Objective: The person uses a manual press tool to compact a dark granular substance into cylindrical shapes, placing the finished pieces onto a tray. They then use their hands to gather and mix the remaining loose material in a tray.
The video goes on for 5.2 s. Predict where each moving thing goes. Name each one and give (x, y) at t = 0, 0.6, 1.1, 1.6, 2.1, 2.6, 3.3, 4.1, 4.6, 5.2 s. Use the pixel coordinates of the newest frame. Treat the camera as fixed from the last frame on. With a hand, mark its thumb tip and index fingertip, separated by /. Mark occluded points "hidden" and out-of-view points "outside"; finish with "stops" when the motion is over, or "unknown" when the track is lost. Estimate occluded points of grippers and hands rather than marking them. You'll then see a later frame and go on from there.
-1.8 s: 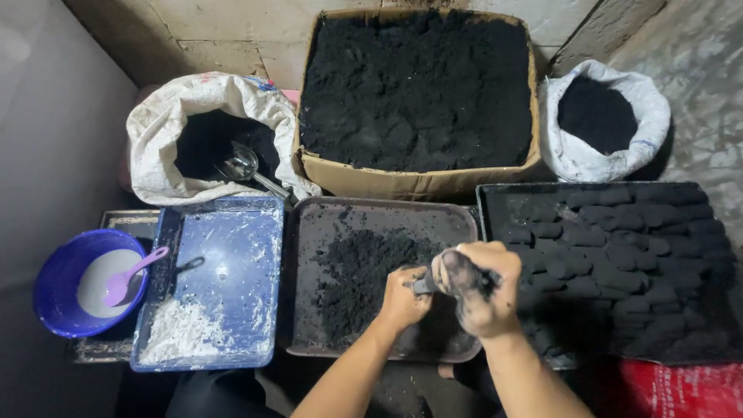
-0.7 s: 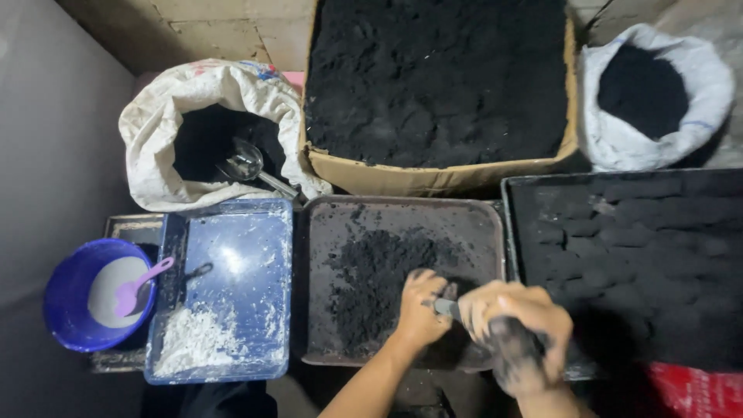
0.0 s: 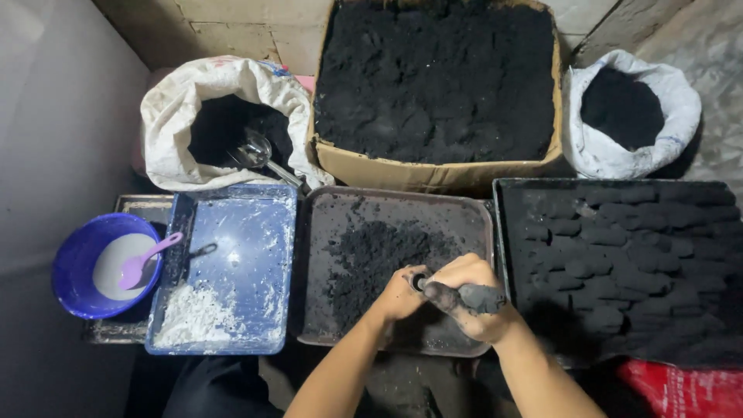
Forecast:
long gray plunger rod: (462, 296) (459, 246) (486, 252) (475, 290) (453, 275) (457, 239) (483, 274) (460, 284) (453, 236) (449, 300)
right hand: (430, 290)/(460, 311) (433, 247)/(468, 254) (475, 235)/(484, 255) (463, 270)/(459, 303) (434, 257)/(445, 289) (442, 241)/(461, 262) (492, 299)/(479, 277) (433, 273)/(442, 297) (434, 236)/(450, 260) (430, 277)/(435, 297)

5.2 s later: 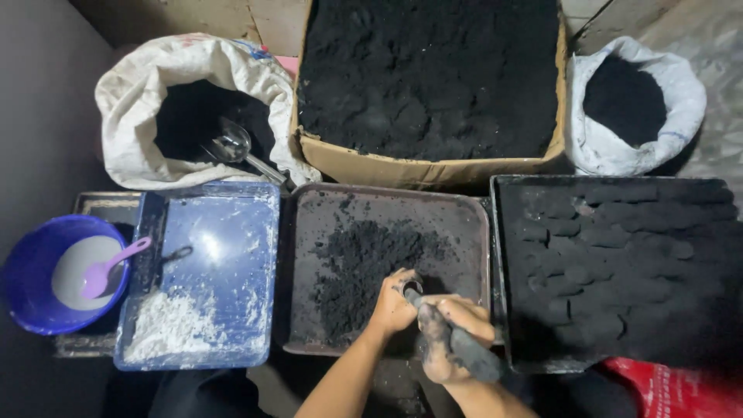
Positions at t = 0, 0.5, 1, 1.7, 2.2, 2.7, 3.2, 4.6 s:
long gray plunger rod: (450, 332) (463, 331) (467, 277) (455, 329) (469, 291) (457, 273) (452, 310) (446, 284)
right hand: (429, 306)/(434, 327) (451, 325)/(452, 338) (441, 279)/(462, 301) (429, 310)/(451, 332) (447, 283)/(462, 308) (440, 272)/(471, 286) (433, 290)/(453, 314) (422, 265)/(427, 288)

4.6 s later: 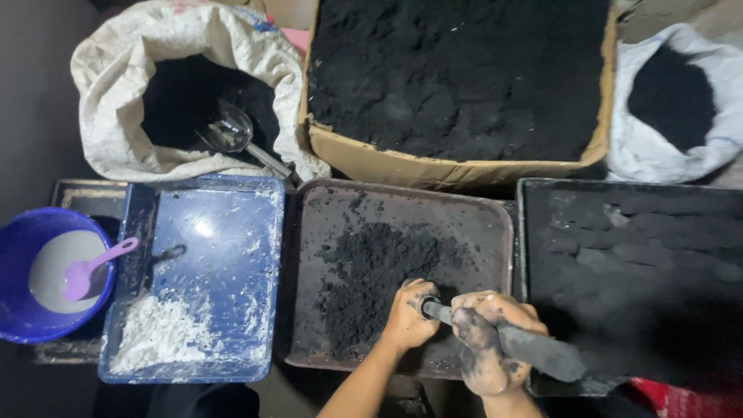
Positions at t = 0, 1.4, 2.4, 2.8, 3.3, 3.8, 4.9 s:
long gray plunger rod: (495, 336) (507, 310) outside (527, 352) (515, 314) (521, 343) (516, 339)
right hand: (465, 311)/(467, 335) (490, 324)/(500, 334) outside (530, 363)/(494, 355) (480, 319)/(494, 337) (499, 317)/(504, 348) (475, 329)/(501, 347)

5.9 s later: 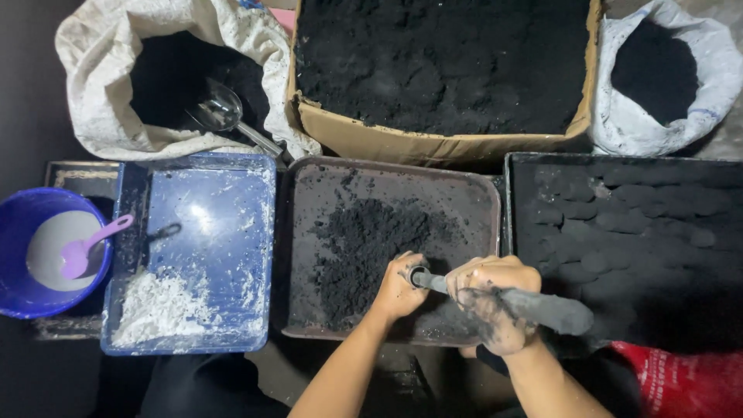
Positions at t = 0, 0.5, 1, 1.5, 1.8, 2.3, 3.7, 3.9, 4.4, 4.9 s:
long gray plunger rod: (497, 297) (500, 307) (491, 310) (476, 342) (503, 349) (501, 326) (495, 319) (496, 303) (452, 323) outside
right hand: (465, 297)/(486, 314) (519, 323)/(483, 319) (455, 317)/(486, 323) (490, 384)/(460, 343) (490, 341)/(493, 353) (478, 323)/(501, 332) (467, 308)/(484, 330) (468, 297)/(489, 317) (408, 313)/(443, 330) outside

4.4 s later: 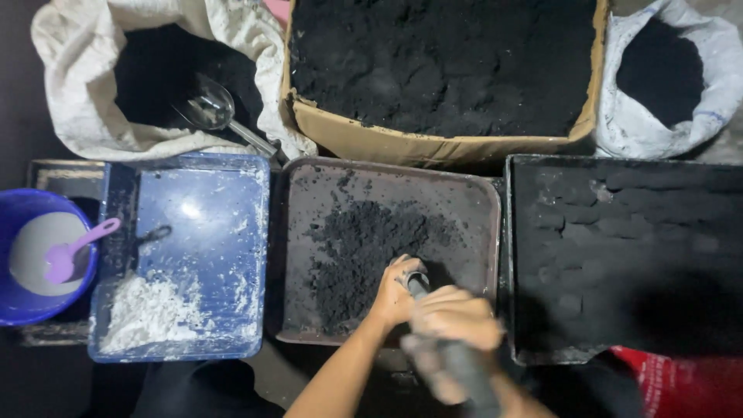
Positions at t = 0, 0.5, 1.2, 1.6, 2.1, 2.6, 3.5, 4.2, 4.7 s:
metal tube mold: (416, 281) (418, 283) (401, 282) (368, 287) (391, 269) (420, 250) (479, 247) (472, 237) (473, 245)
long gray plunger rod: (453, 348) outside (528, 417) outside (481, 398) (497, 353) (494, 344) (474, 329) (464, 334)
left hand: (425, 286)/(421, 284) (430, 289)/(422, 289) (426, 288)/(414, 288) (367, 269)/(370, 272) (384, 253)/(402, 257) (439, 243)/(422, 246) (496, 240)/(489, 247) (492, 240)/(480, 242) (491, 247)/(481, 250)
right hand: (407, 337)/(443, 353) outside (510, 411)/(513, 406) outside (480, 397)/(478, 412) (496, 386)/(494, 407) (506, 393)/(497, 408) (486, 377)/(479, 378) (471, 377)/(464, 378)

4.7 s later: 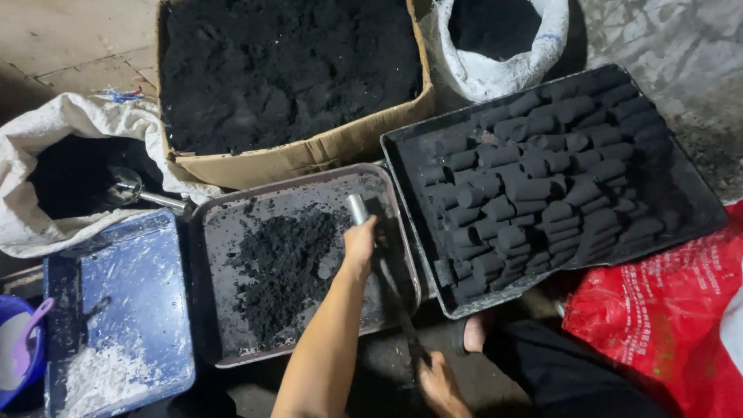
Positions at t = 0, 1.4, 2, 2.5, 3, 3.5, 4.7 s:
metal tube mold: (363, 221) (363, 222) (363, 227) (362, 230) (362, 235) (365, 238) (364, 242)
left hand: (376, 216)/(377, 223) (378, 219)/(379, 228) (378, 226)/(380, 233) (376, 230)/(375, 236) (379, 234)/(380, 244) (383, 238)/(381, 246) (384, 242)/(373, 255)
right hand: (414, 349)/(419, 356) (409, 347)/(403, 363) (424, 367)/(417, 353) (416, 354)/(410, 363) (419, 356)/(409, 336) (407, 337)/(398, 338) (406, 334)/(397, 345)

